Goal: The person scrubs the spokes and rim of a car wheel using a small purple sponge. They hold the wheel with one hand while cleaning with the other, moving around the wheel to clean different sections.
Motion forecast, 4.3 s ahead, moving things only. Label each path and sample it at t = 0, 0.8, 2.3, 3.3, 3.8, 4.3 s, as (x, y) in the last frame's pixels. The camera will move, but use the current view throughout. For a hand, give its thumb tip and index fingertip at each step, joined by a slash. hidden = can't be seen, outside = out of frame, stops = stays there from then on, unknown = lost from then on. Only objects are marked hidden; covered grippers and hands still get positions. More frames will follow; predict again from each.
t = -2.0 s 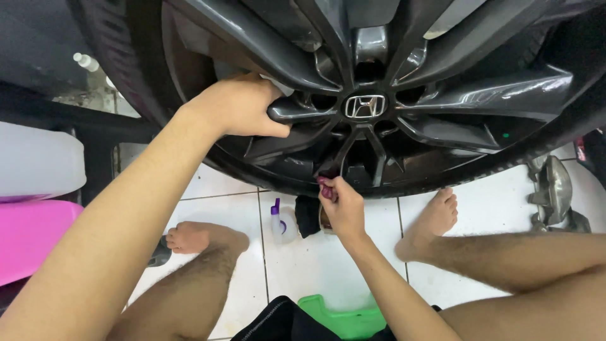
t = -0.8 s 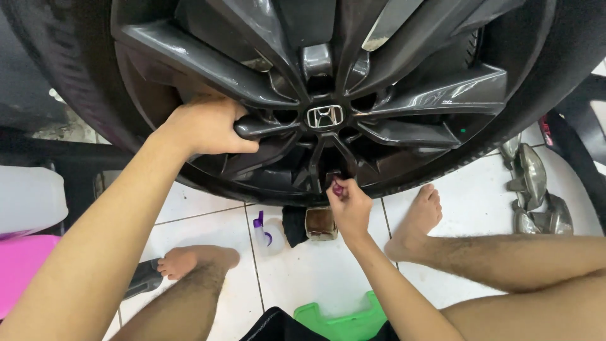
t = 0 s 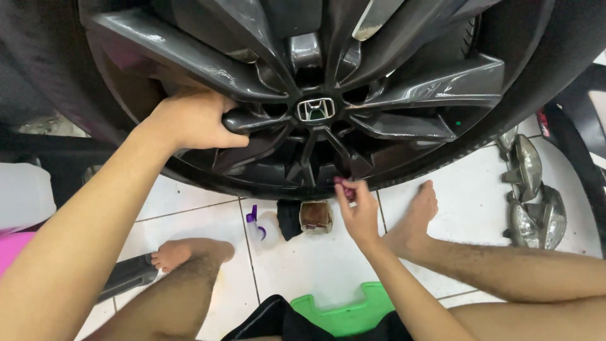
small purple sponge: (345, 188) (307, 218) (317, 221) (307, 218) (321, 213) hidden
left hand: (259, 141)/(227, 131) (244, 141)/(232, 121) stops
right hand: (344, 183)/(349, 182) (315, 221)/(312, 222) (309, 232)/(311, 214) (315, 214)/(307, 210) (318, 205)/(316, 196) (327, 189)/(324, 214)

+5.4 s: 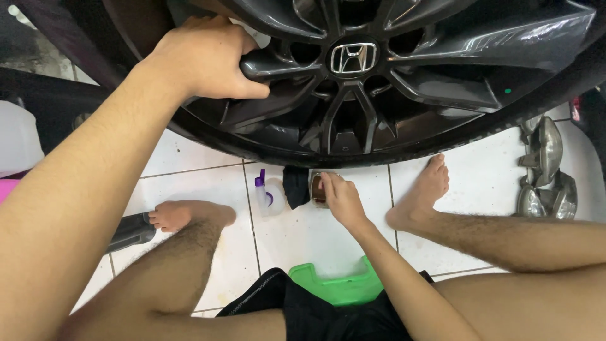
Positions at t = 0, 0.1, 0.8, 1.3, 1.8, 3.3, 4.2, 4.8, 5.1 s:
small purple sponge: hidden hidden hidden (344, 150) (348, 147) (404, 145) (416, 133) (428, 140) (419, 141)
left hand: (265, 92)/(248, 70) (265, 92)/(246, 70) (264, 92)/(254, 61) (266, 95)/(252, 65) (266, 92)/(258, 59) (258, 97)/(247, 65) (258, 96)/(244, 68) (256, 100)/(248, 59) (258, 99)/(247, 64)
right hand: (325, 175)/(322, 191) (321, 196)/(320, 196) (321, 195)/(318, 195) (334, 159)/(347, 142) (336, 153)/(349, 136) (394, 144)/(403, 138) (410, 139)/(419, 129) (416, 142)/(428, 135) (406, 146)/(417, 138)

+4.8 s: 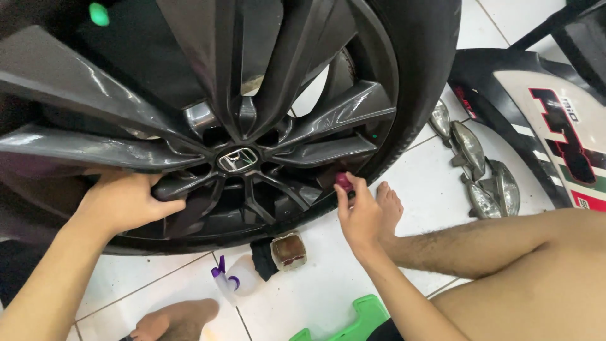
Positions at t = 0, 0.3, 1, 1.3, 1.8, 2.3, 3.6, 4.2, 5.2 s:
small purple sponge: (345, 182) (338, 185) (319, 207) (317, 201) (309, 200) (308, 187) (278, 180) (263, 189) (280, 176)
left hand: (183, 203)/(172, 170) (185, 201)/(172, 175) (184, 201)/(173, 174) (183, 201)/(173, 173) (183, 201)/(175, 172) (195, 189)/(169, 185) (194, 192)/(169, 185) stops
right hand: (335, 188)/(344, 178) (329, 192)/(337, 182) (317, 212)/(323, 204) (311, 208)/(319, 200) (305, 206)/(311, 198) (300, 194)/(305, 182) (273, 189)/(282, 180) (255, 196)/(265, 189) (274, 181)/(286, 174)

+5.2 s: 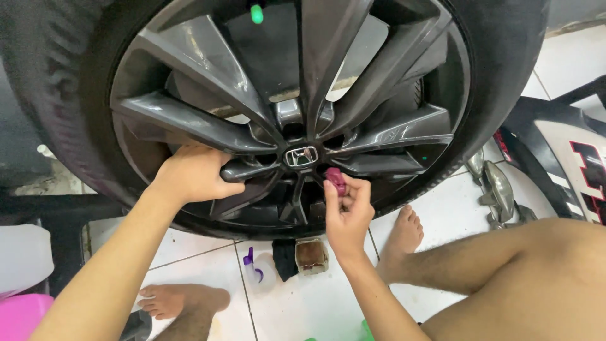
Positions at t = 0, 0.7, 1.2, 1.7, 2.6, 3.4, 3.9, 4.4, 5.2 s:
small purple sponge: (335, 180) (360, 172) (376, 168) (399, 165) (416, 172) (402, 162) (359, 176) (381, 165) (352, 168)
left hand: (252, 180)/(228, 173) (258, 177)/(229, 171) (239, 187)/(230, 165) (241, 186)/(235, 154) (239, 186)/(229, 158) (242, 187)/(232, 156) (245, 184)/(236, 161) (259, 178)/(237, 153) (259, 179)/(236, 158)
right hand: (329, 183)/(340, 179) (356, 175)/(364, 170) (370, 173)/(375, 172) (390, 168)/(392, 171) (412, 174)/(412, 179) (395, 165)/(397, 165) (358, 178)/(358, 170) (373, 170)/(378, 166) (346, 170)/(351, 167)

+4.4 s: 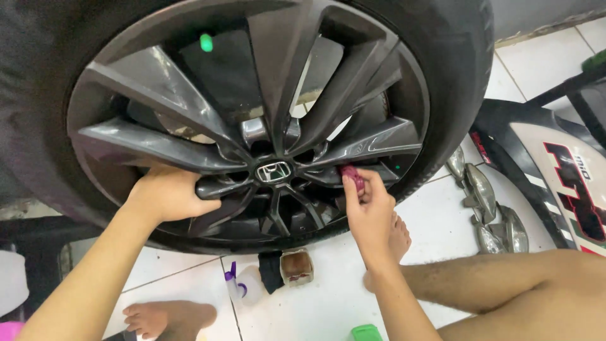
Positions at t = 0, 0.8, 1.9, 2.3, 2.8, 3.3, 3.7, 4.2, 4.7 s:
small purple sponge: (353, 177) (325, 181) (374, 187) (367, 191) (372, 194) (365, 198) (345, 201) (384, 174) (390, 171)
left hand: (232, 196)/(211, 171) (232, 196)/(211, 176) (216, 198)/(214, 166) (215, 204)/(214, 168) stops
right hand: (346, 183)/(351, 178) (319, 184)/(324, 180) (370, 190)/(376, 192) (366, 195)/(371, 197) (367, 195)/(366, 206) (363, 196)/(366, 207) (342, 202)/(344, 207) (380, 175)/(384, 178) (382, 172)/(387, 176)

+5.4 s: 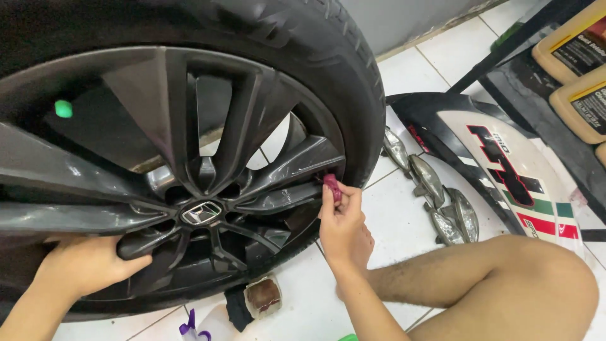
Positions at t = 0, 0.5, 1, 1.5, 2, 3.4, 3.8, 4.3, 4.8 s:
small purple sponge: (332, 187) (332, 178) (311, 188) (268, 205) (264, 209) (275, 173) (270, 181) (305, 175) (328, 159)
left hand: (150, 256)/(134, 225) (152, 257)/(133, 223) (153, 254)/(140, 218) (162, 245)/(137, 220) (165, 246)/(141, 221) (165, 243)/(139, 223) (162, 248)/(143, 219) (155, 255)/(143, 217) (152, 254)/(141, 219)
right hand: (329, 188)/(331, 192) (329, 184)/(336, 178) (308, 191)/(313, 192) (266, 206)/(272, 202) (256, 216)/(263, 212) (271, 179)/(275, 175) (266, 183)/(273, 180) (302, 177)/(304, 159) (313, 164)/(316, 152)

